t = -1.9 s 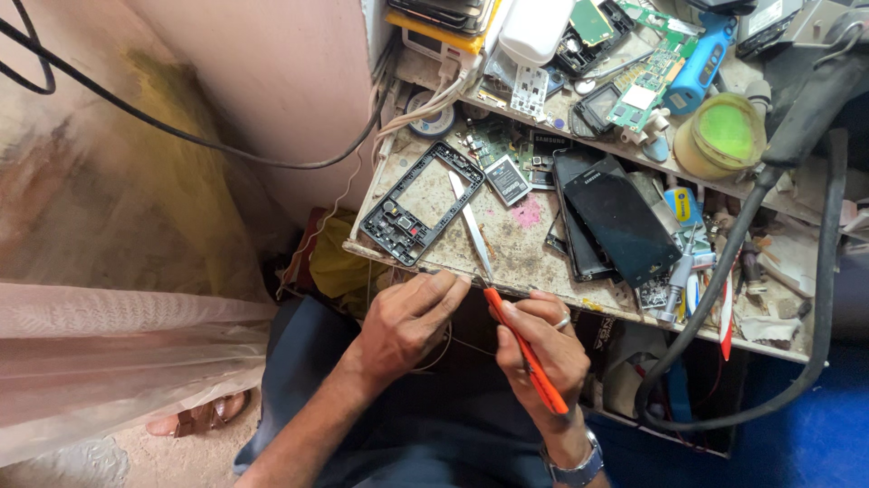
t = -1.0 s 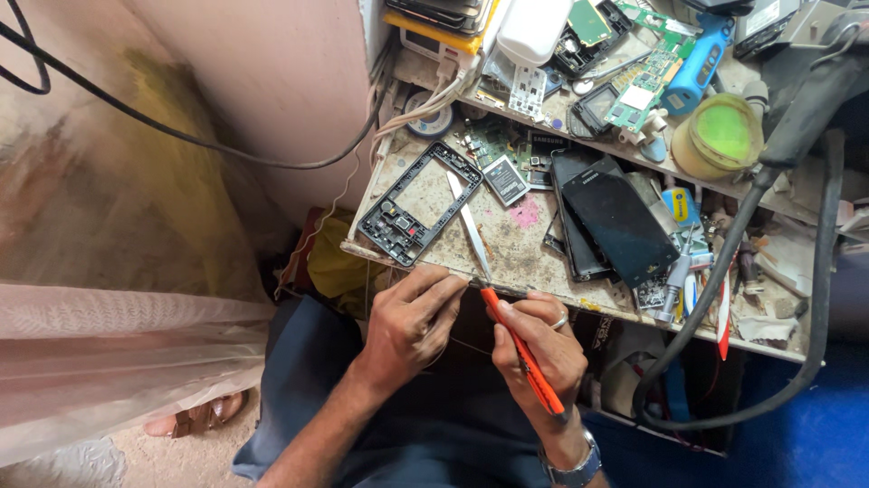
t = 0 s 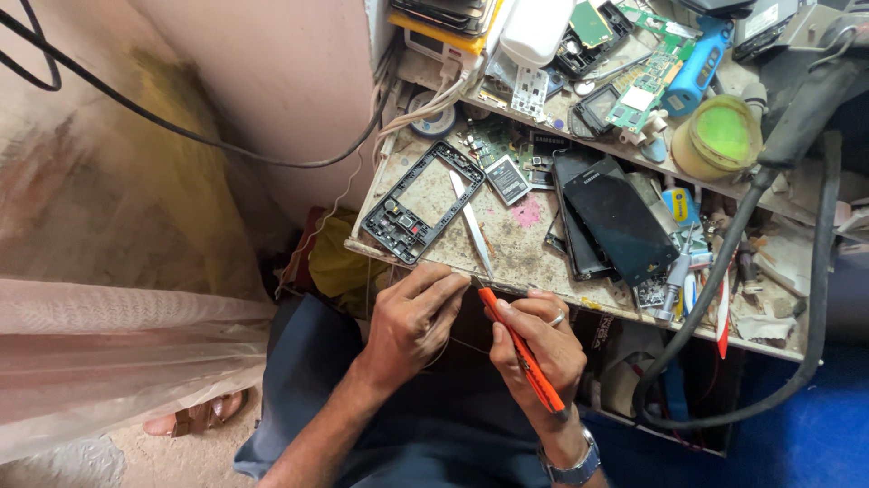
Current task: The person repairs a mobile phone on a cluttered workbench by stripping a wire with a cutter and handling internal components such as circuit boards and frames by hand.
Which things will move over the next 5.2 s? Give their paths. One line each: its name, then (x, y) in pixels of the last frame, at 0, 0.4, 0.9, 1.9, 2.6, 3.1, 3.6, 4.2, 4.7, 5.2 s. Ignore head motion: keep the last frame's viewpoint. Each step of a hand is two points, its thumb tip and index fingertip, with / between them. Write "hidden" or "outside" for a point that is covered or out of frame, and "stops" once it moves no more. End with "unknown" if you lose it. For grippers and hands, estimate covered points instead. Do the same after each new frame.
orange utility cutter: (521, 348) (532, 349) (529, 329) (517, 351) (517, 349) (522, 348) (518, 349) (515, 349) (522, 347) (524, 349)
thin white wire: (471, 279) (473, 281) (483, 295) (471, 279) stops
left hand: (461, 295)/(463, 275) (462, 295)/(464, 276) (473, 311)/(473, 290) (468, 286)/(465, 279) (468, 290)/(465, 276) (465, 291)/(463, 275) (467, 287)/(463, 275) (468, 297)/(466, 275) stops

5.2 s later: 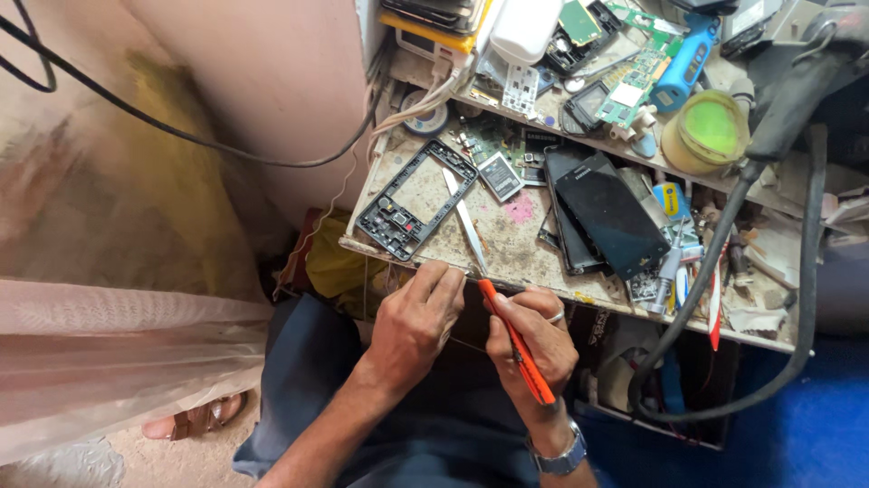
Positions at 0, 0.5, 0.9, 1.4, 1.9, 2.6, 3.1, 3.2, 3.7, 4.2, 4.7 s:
orange utility cutter: (517, 342) (529, 338) (531, 328) (523, 331) (517, 342) (521, 344) (522, 344) (519, 346) (513, 345) (515, 343) (521, 323)
thin white wire: (466, 272) (481, 302) (485, 293) (479, 288) (464, 273) (465, 274) (464, 276) (463, 276) (462, 275) (467, 279) (476, 286)
left hand: (459, 292)/(459, 271) (472, 314)/(473, 297) (468, 320)/(476, 294) (471, 300)/(469, 281) (459, 278)/(454, 266) (456, 293)/(457, 271) (458, 286)/(454, 272) (458, 284)/(456, 273) (459, 281)/(455, 270) (459, 285)/(456, 278) (471, 297)/(474, 294)
right hand: (497, 314)/(498, 294) (483, 311)/(496, 301) (495, 303)/(508, 289) (491, 304)/(500, 289) (493, 318)/(500, 293) (497, 317)/(497, 293) (496, 319)/(498, 297) (494, 322)/(497, 299) (489, 322)/(493, 300) (492, 317)/(501, 294) (483, 296)/(494, 277)

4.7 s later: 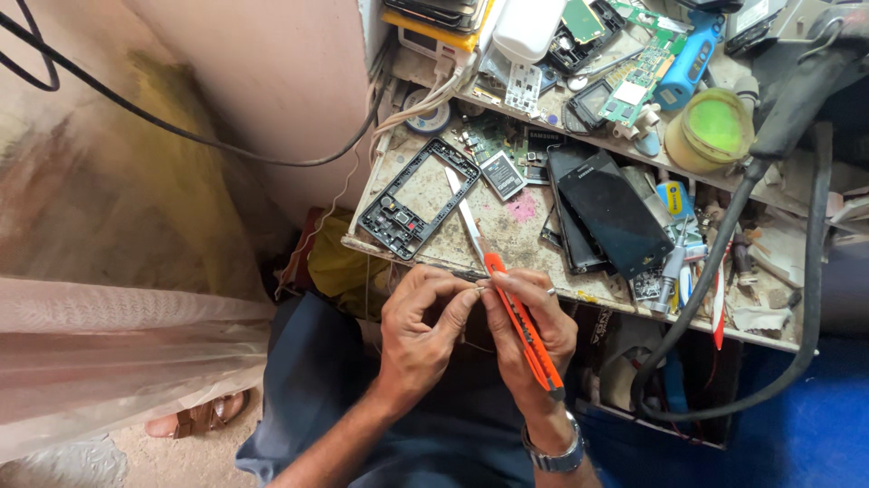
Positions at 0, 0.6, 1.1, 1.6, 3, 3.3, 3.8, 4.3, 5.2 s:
orange utility cutter: (523, 321) (517, 330) (510, 349) (511, 345) (510, 346) (514, 346) (510, 345) (512, 345) (529, 325)
left hand: (473, 296)/(475, 293) (463, 285)/(459, 272) (459, 283)/(456, 267) (458, 287)/(458, 267) (461, 287)/(459, 269) (458, 285)/(457, 268) (460, 285)/(456, 268) (459, 285)/(457, 268) (469, 307)/(473, 289)
right hand: (485, 295)/(496, 276) (486, 306)/(495, 282) (486, 321)/(490, 304) (489, 315)/(492, 300) (487, 315)/(490, 302) (488, 317)/(493, 302) (488, 318)/(491, 302) (488, 320)/(495, 300) (485, 304)/(492, 290)

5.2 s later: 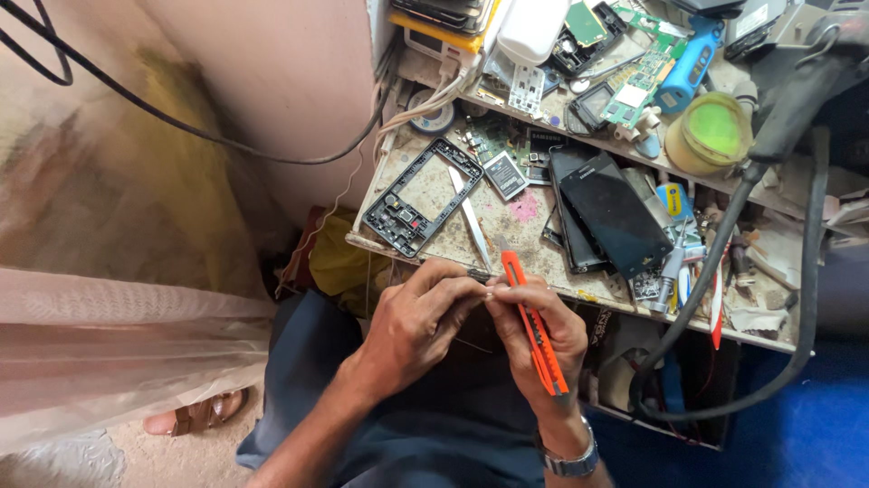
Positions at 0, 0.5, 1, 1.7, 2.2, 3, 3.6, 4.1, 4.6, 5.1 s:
orange utility cutter: (532, 323) (539, 316) (529, 318) (524, 308) (522, 344) (521, 349) (525, 345) stops
thin white wire: (487, 290) (490, 279) (485, 274) (481, 278) (471, 272) stops
left hand: (474, 305)/(477, 287) (476, 301)/(484, 277) (478, 282)/(476, 266) (474, 287)/(469, 274) (470, 282)/(464, 270) (471, 285)/(466, 272) stops
right hand: (490, 302)/(496, 289) (498, 294)/(507, 288) (496, 294)/(500, 282) (484, 283)/(495, 275) (500, 320)/(508, 284) (498, 323)/(501, 297) (502, 316)/(501, 296) (505, 312)/(505, 294) stops

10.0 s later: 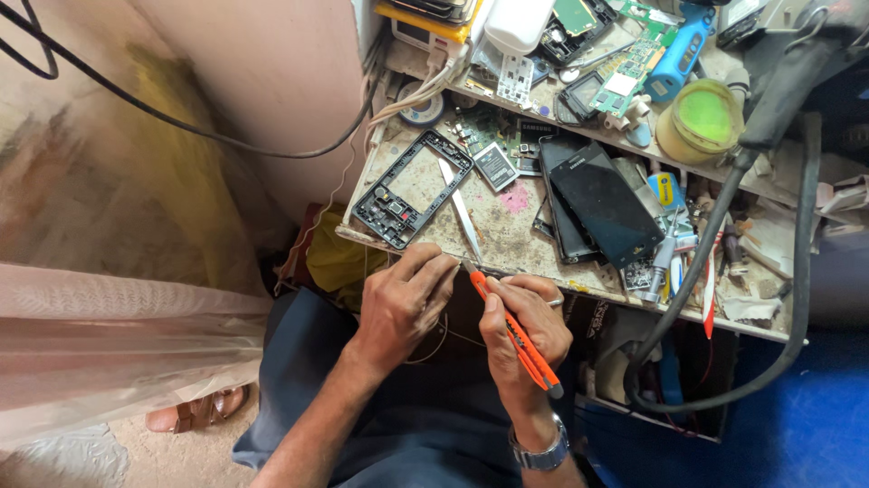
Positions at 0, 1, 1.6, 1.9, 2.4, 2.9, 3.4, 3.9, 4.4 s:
orange utility cutter: (515, 329) (510, 335) (503, 337) (498, 339) (498, 337) stops
right hand: (490, 294)/(491, 275) (488, 304)/(487, 286) (480, 303)/(486, 287) (472, 306)/(476, 292) (470, 309)/(472, 297) (475, 302)/(480, 291) stops

